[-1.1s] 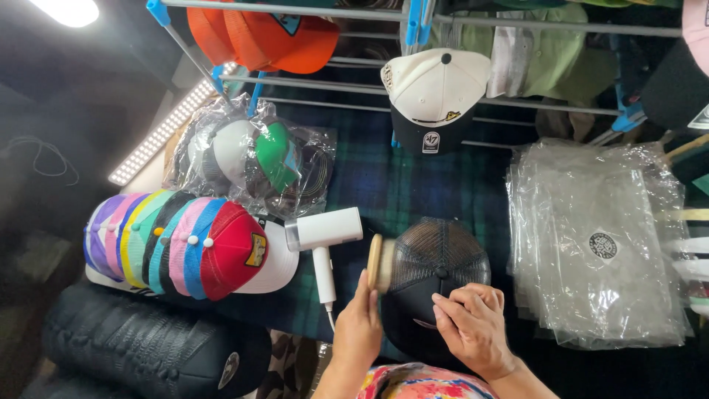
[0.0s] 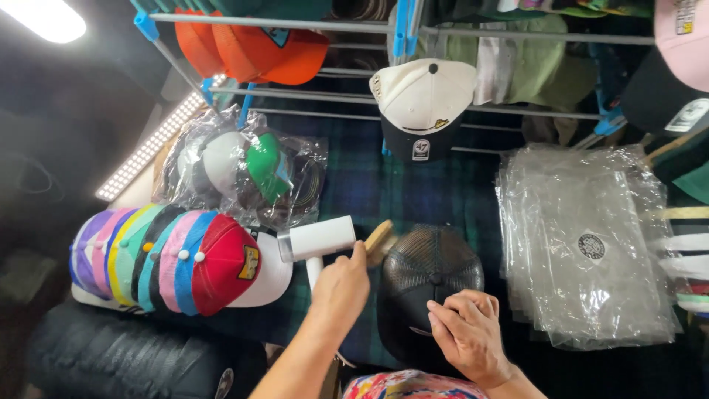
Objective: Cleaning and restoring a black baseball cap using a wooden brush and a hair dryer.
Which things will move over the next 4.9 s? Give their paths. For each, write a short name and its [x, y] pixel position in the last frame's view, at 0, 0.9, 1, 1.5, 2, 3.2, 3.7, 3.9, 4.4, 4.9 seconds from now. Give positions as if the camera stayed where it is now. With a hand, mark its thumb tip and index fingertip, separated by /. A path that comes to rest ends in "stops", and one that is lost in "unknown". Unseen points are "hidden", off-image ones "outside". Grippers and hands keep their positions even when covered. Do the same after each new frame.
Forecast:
wooden brush: [377, 244] [403, 214] [438, 225] [451, 221] [405, 207] [394, 359] [486, 351] [418, 368] [416, 356] [409, 357]
left hand: [351, 272]/[356, 242] [380, 225]/[386, 219] [409, 247]/[428, 222] [426, 231]/[427, 226] [388, 220]/[383, 225] [374, 318]/[373, 327] [380, 322]/[384, 323] stops
right hand: [432, 313]/[430, 305] [432, 313]/[428, 305] [432, 315]/[430, 307] [433, 315]/[431, 305] [434, 312]/[431, 304] [418, 391]/[437, 380] [506, 380]/[527, 390] [439, 392]/[456, 394] [444, 378]/[447, 371] [434, 380]/[453, 379]

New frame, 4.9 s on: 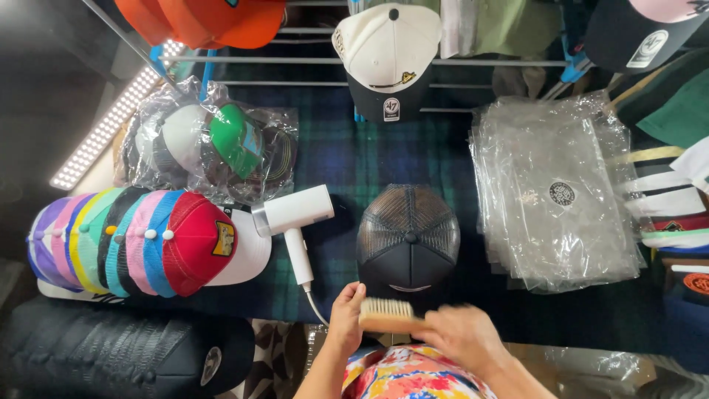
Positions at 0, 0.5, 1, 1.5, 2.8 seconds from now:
wooden brush: [390, 317] [387, 286] [466, 250] [462, 221] hidden
left hand: [362, 286]/[364, 290] [361, 287]/[364, 291] [377, 284]/[359, 264] [412, 288]/[397, 262] [358, 247]/[358, 237]
right hand: [415, 336]/[434, 332] [408, 314]/[431, 317] [475, 278]/[461, 300] [475, 242]/[462, 255] [458, 233]/[439, 226]

